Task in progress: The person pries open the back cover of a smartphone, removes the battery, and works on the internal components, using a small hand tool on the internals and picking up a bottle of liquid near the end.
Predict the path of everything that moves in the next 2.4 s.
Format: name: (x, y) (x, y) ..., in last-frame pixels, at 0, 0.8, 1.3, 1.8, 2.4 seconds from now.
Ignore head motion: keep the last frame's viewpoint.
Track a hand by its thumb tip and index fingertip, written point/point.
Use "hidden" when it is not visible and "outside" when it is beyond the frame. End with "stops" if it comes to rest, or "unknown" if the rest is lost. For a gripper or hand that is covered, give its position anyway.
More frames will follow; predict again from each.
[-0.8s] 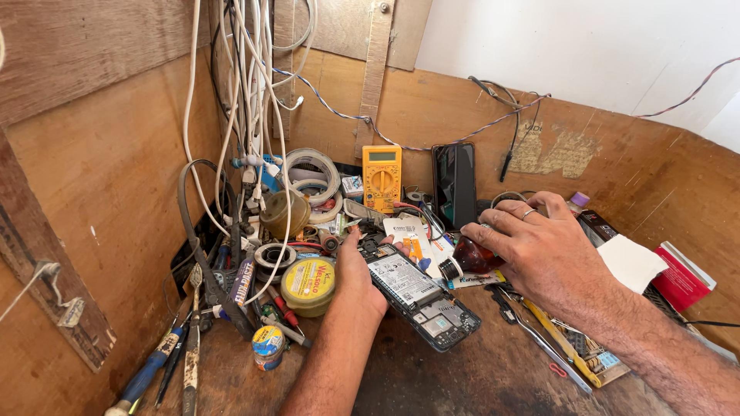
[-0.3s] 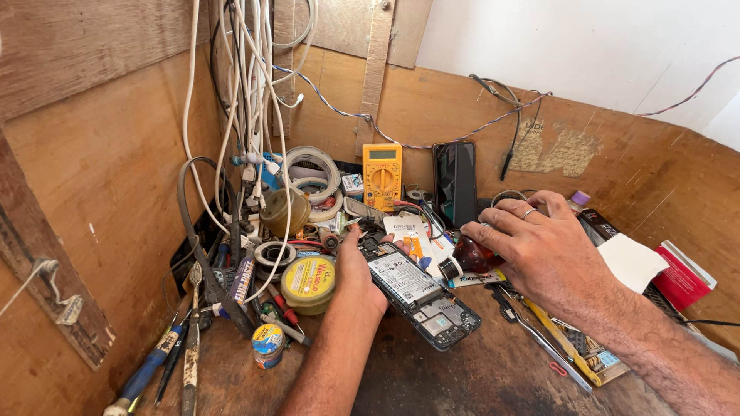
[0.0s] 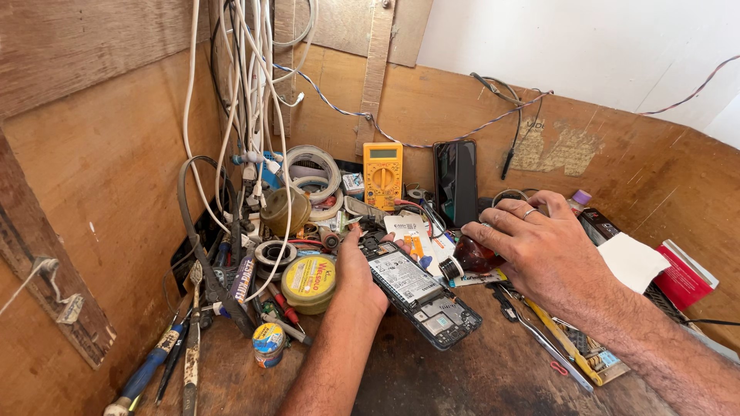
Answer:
opened black smartphone: (420, 295) (418, 294) (408, 293) (402, 302) (401, 308)
dark brown bottle: (476, 253) (477, 252) (508, 237) (503, 251) (479, 262)
right hand: (497, 266)/(464, 222) (497, 269)/(465, 223) (497, 262)/(503, 210) (486, 258)/(500, 239) (460, 276)/(493, 256)

